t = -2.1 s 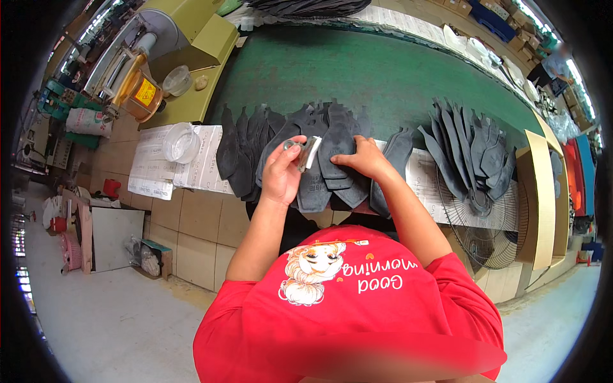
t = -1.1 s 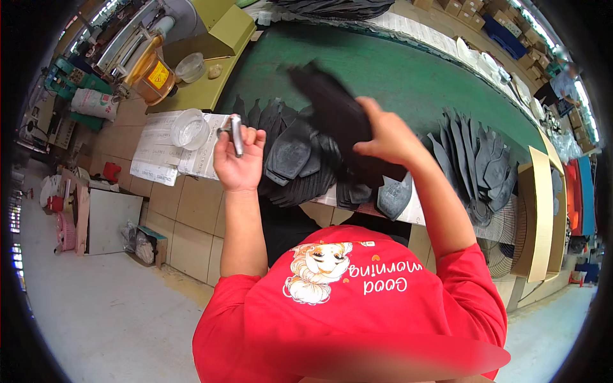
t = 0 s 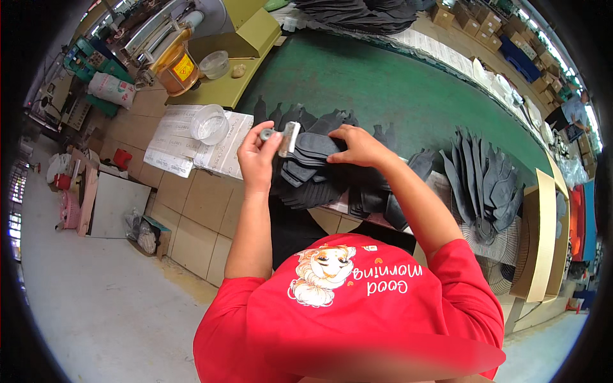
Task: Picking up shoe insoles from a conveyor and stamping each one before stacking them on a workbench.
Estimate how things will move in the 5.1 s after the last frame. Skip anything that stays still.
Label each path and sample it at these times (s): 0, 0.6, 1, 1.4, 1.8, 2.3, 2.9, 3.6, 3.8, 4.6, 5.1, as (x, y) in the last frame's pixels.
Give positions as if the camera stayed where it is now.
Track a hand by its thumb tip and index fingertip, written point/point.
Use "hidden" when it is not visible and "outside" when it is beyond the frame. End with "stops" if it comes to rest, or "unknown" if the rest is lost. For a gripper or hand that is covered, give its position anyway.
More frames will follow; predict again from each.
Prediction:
small metal hand stamp: (284, 139) (273, 120) (301, 124) (275, 130) (353, 138) (274, 130) (231, 114) (206, 113) (212, 115) (297, 113) (305, 112)
dark gray insole: hidden (325, 137) (329, 141) (381, 139) (375, 154) (473, 145) hidden hidden hidden hidden hidden
dark gray insole: hidden hidden hidden hidden hidden (349, 161) (325, 144) (353, 127) (341, 135) (335, 131) (346, 136)
left hand: (274, 134)/(271, 123) (277, 123)/(265, 113) (299, 128)/(290, 113) (273, 130)/(263, 119) (347, 140)/(344, 121) (269, 128)/(261, 116) (232, 111)/(220, 105) (208, 117)/(203, 107) (217, 120)/(210, 109) (298, 117)/(285, 104) (305, 115)/(294, 101)
right hand: (332, 162)/(330, 134) (341, 157)/(349, 130) (343, 162)/(350, 136) (385, 161)/(399, 138) (379, 176)/(395, 152) (470, 163)/(483, 152) (339, 160)/(349, 132) (359, 150)/(371, 125) (349, 155)/(362, 130) (345, 150)/(355, 125) (356, 158)/(369, 133)

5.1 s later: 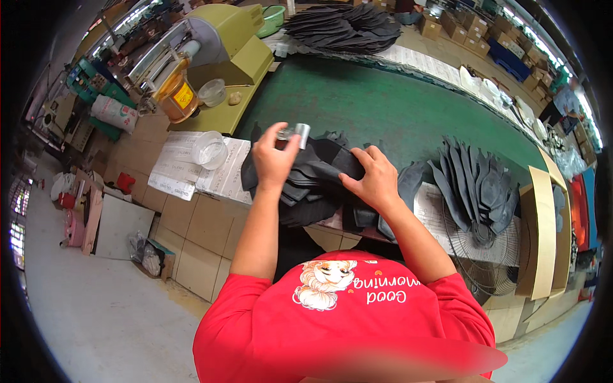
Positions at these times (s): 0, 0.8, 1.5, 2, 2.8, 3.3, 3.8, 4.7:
small metal hand stamp: (296, 135) (235, 170) (271, 146) (267, 165) (309, 163) (314, 163) (263, 152) (311, 162)
dark gray insole: (334, 155) (505, 180) hidden hidden hidden hidden hidden hidden
dark gray insole: hidden (338, 178) (338, 178) (338, 178) (330, 164) (335, 173) (460, 122) hidden
dark gray insole: hidden hidden hidden hidden hidden hidden (343, 176) (329, 165)
left hand: (296, 138)/(286, 126) (232, 169)/(226, 161) (264, 145)/(259, 134) (264, 164)/(256, 153) (310, 168)/(298, 153) (310, 165)/(302, 150) (259, 152)/(251, 143) (312, 164)/(303, 150)
right hand: (345, 175)/(356, 150) (511, 161)/(526, 173) (450, 271)/(455, 265) (439, 242)/(454, 229) (331, 176)/(339, 155) (334, 184)/(340, 162) (454, 125)/(469, 122) (331, 179)/(338, 158)

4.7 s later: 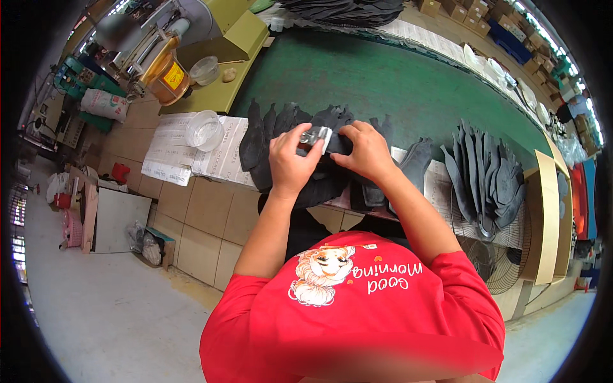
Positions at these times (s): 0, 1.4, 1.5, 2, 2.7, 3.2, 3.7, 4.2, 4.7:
small metal hand stamp: (317, 138) (279, 126) (283, 133) (328, 134) (291, 119) (293, 110) (254, 138) (287, 133) (299, 126)
dark gray insole: hidden (328, 145) (326, 144) (345, 135) (340, 131) (373, 126) (507, 171) hidden hidden
dark gray insole: hidden hidden hidden hidden hidden hidden (341, 151) (327, 147) (329, 138)
left hand: (319, 141)/(309, 126) (276, 128)/(264, 117) (282, 133)/(271, 121) (329, 138)/(320, 122) (295, 121)/(283, 109) (293, 112)/(283, 101) (250, 137)/(240, 129) (285, 134)/(274, 122) (297, 131)/(285, 117)
right hand: (338, 156)/(345, 134) (340, 158)/(355, 134) (336, 161)/(344, 134) (349, 149)/(355, 127) (357, 148)/(365, 126) (384, 144)/(397, 123) (508, 146)/(522, 161) (336, 162)/(340, 133) (339, 160)/(343, 126)

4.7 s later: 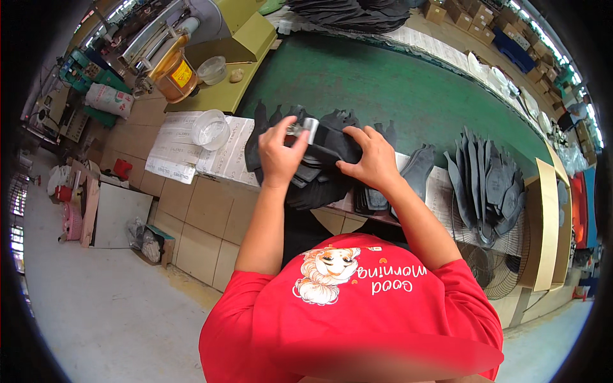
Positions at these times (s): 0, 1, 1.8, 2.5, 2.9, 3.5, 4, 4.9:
small metal hand stamp: (305, 129) (264, 139) (314, 140) (280, 125) (263, 136) (290, 140) (285, 126) (247, 135)
dark gray insole: (333, 142) (500, 167) hidden hidden hidden hidden hidden hidden
dark gray insole: hidden (346, 156) (333, 146) (380, 136) (498, 165) hidden hidden hidden
dark gray insole: hidden hidden hidden hidden (348, 156) (324, 147) (330, 146) (477, 158)
left hand: (302, 134)/(291, 120) (260, 138)/(251, 129) (314, 144)/(305, 129) (277, 126)/(267, 117) (258, 136)/(249, 127) (292, 142)/(281, 129) (291, 130)/(279, 119) (243, 132)/(233, 125)
right hand: (342, 164)/(347, 130) (494, 149)/(514, 156) (334, 160)/(346, 136) (386, 152)/(403, 132) (488, 145)/(509, 152) (331, 163)/(335, 139) (344, 160)/(350, 137) (475, 135)/(496, 136)

